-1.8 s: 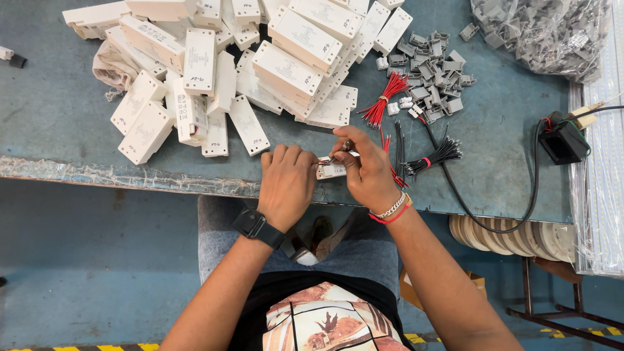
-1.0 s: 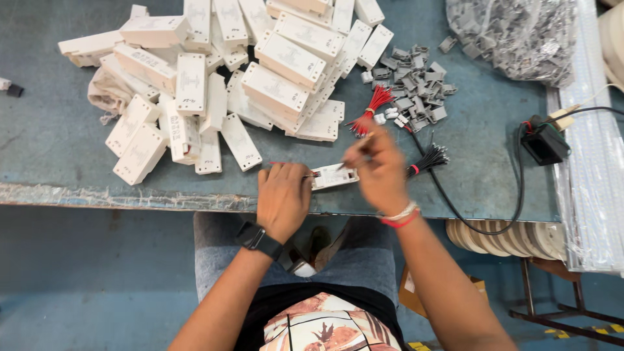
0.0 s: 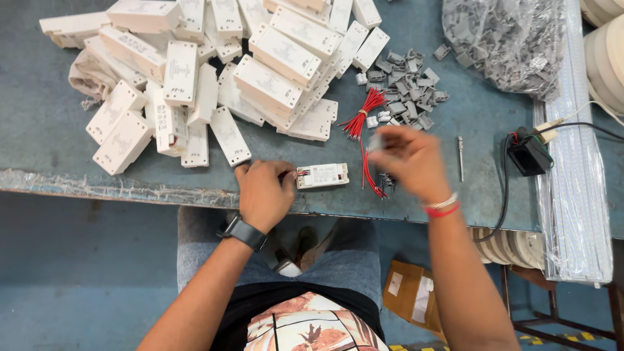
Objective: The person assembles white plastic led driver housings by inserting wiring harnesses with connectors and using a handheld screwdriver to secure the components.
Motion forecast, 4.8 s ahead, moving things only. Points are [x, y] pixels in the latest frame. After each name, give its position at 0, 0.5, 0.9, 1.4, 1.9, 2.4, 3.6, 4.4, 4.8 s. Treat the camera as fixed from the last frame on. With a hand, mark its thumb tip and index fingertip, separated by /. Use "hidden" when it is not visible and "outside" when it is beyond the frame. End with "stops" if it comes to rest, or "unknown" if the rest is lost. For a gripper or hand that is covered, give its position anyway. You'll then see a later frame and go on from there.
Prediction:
white LED driver housing: [322, 175] [316, 180] [315, 178] [315, 177] [316, 177] [312, 178] [350, 240] [360, 269] [354, 271]
gray plastic terminal cover: [375, 143] [303, 180] [303, 178] [304, 176] [303, 177] [303, 177] [350, 255] [366, 285] [358, 287]
red and black wire pair: [299, 174] [293, 176] [294, 176] [295, 175] [295, 175] hidden [386, 225] [406, 277] [404, 280]
left hand: [292, 174]/[294, 175] [290, 175]/[293, 175] [292, 175]/[292, 176] [292, 176]/[290, 177] [292, 176]/[291, 176] [293, 177]/[291, 176] [389, 266]/[354, 186] [408, 318]/[355, 217] [403, 318]/[353, 213]
right hand: [376, 158]/[378, 137] [305, 193]/[298, 167] [305, 192]/[297, 164] [306, 188]/[299, 162] [305, 190]/[298, 163] [308, 187]/[300, 166] [347, 270]/[346, 220] [361, 308]/[341, 255] [372, 285]/[343, 247]

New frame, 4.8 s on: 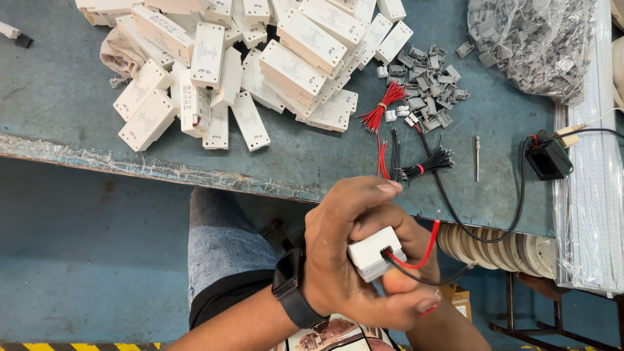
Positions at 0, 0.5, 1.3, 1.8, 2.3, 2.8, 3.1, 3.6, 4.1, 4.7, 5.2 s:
white LED driver housing: [375, 253] [373, 224] [356, 187] [346, 201] [375, 217] [381, 216] [369, 226] [364, 215] [455, 58] outside outside
white LED driver housing: [312, 43] [312, 43] [312, 43] [312, 43] [312, 43] [312, 43] [312, 43] [312, 43] [312, 43] [312, 43] [377, 94]
gray plastic terminal cover: [379, 269] [372, 240] [363, 200] [370, 208] [376, 231] [378, 230] [366, 239] hidden hidden hidden hidden
red and black wire pair: [427, 263] [408, 192] [374, 145] [344, 161] [398, 192] [384, 177] [359, 183] [338, 152] hidden hidden outside
left hand: [426, 300]/[378, 194] [410, 253]/[386, 169] [335, 178]/[365, 168] [377, 209]/[368, 171] [411, 242]/[399, 165] [410, 232]/[398, 173] [414, 237]/[395, 193] [358, 172]/[364, 172] [314, 150]/[310, 138] [309, 154]/[308, 144] [321, 159]/[308, 126]
right hand: [394, 267]/[363, 232] [399, 247]/[383, 204] [363, 210]/[377, 171] [355, 220]/[368, 188] [375, 227]/[351, 196] [366, 234]/[363, 205] [375, 239]/[357, 205] [344, 227]/[335, 195] [447, 78]/[440, 78] [323, 71]/[348, 36] [394, 101]/[388, 93]

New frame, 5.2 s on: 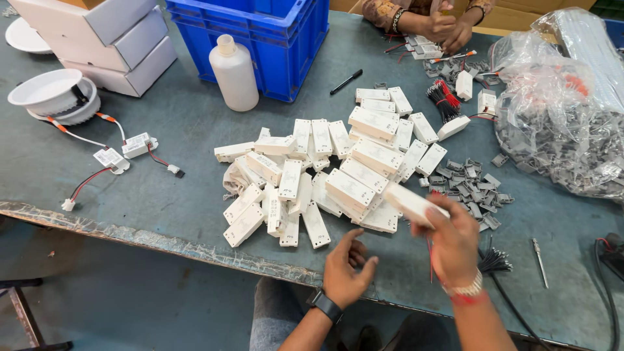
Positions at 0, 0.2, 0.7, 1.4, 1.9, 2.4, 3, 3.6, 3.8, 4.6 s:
white LED driver housing: [416, 206] [402, 262] [390, 267] [395, 270] [398, 271] [392, 272] stops
small metal screwdriver: [540, 263] [540, 263] [540, 263] [540, 263] [540, 263] [540, 263] [540, 263] [540, 263] [546, 266] [396, 259]
red and black wire pair: hidden hidden hidden hidden [438, 257] [419, 266] [377, 267] [359, 258] [359, 261] [368, 274]
left hand: [374, 260]/[362, 232] [391, 284]/[374, 238] [384, 284]/[377, 251] [390, 289]/[381, 254] [391, 285]/[381, 253] [415, 267]/[418, 258] [381, 270]/[383, 271] [356, 262]/[360, 258] [360, 264]/[361, 259] [366, 275]/[366, 270]
right hand: [431, 211]/[425, 204] [423, 251]/[413, 269] [401, 272]/[409, 261] [460, 241]/[468, 244] [435, 244]/[443, 249] [429, 256]/[426, 259] [445, 261]/[449, 266] [519, 252]/[519, 252] [543, 265]/[558, 270] [397, 260]/[403, 235]

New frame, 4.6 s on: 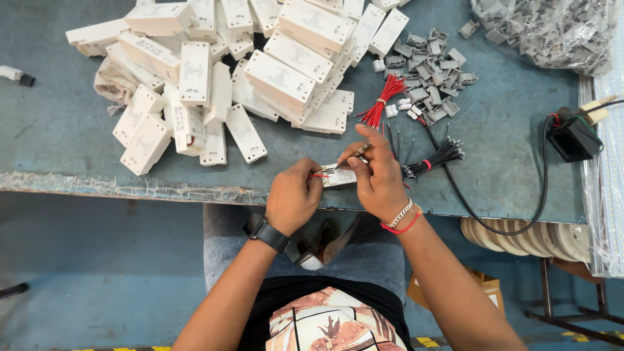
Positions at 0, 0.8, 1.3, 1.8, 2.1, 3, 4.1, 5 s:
small metal screwdriver: [351, 157] [339, 157] [339, 162] [347, 154] [346, 155] [345, 158] hidden [469, 151]
gray plastic terminal cover: hidden hidden hidden hidden hidden hidden [438, 132] [330, 168]
right hand: [352, 157]/[360, 127] [343, 158]/[342, 131] [340, 166]/[338, 147] [345, 154]/[350, 130] [344, 156]/[347, 131] [341, 159]/[341, 134] [437, 137]/[451, 132] [330, 185]/[322, 159]

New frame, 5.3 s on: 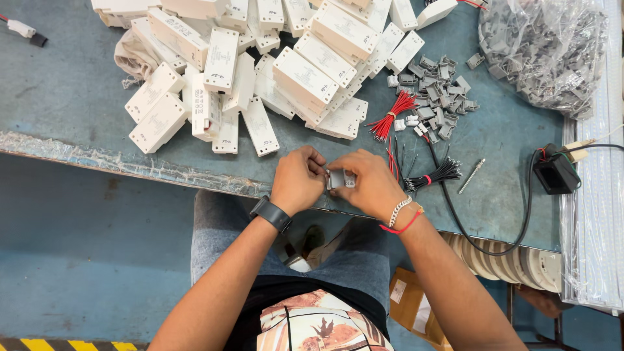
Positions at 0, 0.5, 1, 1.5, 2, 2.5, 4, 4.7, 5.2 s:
white LED driver housing: [347, 179] [347, 178] [361, 179] [371, 209] [387, 217] [361, 198] [461, 37] stops
white LED driver housing: [342, 34] [342, 34] [342, 34] [342, 34] [342, 34] [342, 34] [427, 105] [365, 184] [354, 187]
gray plastic terminal cover: [337, 178] [339, 176] [368, 185] [376, 218] [397, 226] hidden hidden hidden hidden
red and black wire pair: [323, 174] [323, 177] [338, 178] [363, 185] [378, 199] [380, 157] [484, 1] hidden hidden
left hand: [320, 174]/[321, 165] [335, 185]/[327, 161] [359, 191]/[320, 136] [414, 258]/[366, 159] [435, 263]/[401, 184] [375, 190]/[374, 168] [329, 168]/[328, 158] [344, 196]/[343, 157] [341, 200]/[354, 172]
right hand: [335, 194]/[329, 169] [336, 189]/[333, 164] [349, 190]/[351, 168] [401, 221]/[369, 190] [380, 235]/[387, 200] [369, 205]/[364, 180] [435, 90]/[445, 58] [358, 174]/[376, 146] [435, 152]/[438, 146]

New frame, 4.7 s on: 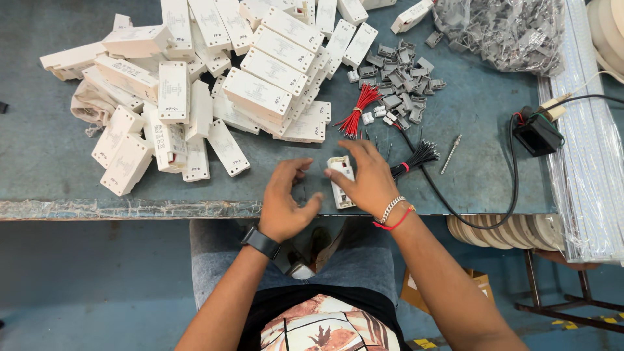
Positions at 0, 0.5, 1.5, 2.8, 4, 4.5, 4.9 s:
white LED driver housing: [341, 181] [331, 186] [330, 182] stops
small metal screwdriver: [450, 154] [450, 154] [450, 154] [458, 154] [330, 160] [325, 163] [324, 164]
red and black wire pair: hidden [368, 162] [373, 157] [297, 175] [296, 184] stops
left hand: [319, 199]/[310, 161] [318, 202]/[325, 173] [311, 201]/[321, 167] [296, 188]/[293, 180] [302, 186]/[298, 184] stops
right hand: [329, 173]/[342, 143] [404, 136]/[406, 130] [374, 146]/[379, 148] [460, 148]/[468, 152] [333, 163]/[338, 133] [328, 166]/[331, 139] [328, 167]/[328, 142]

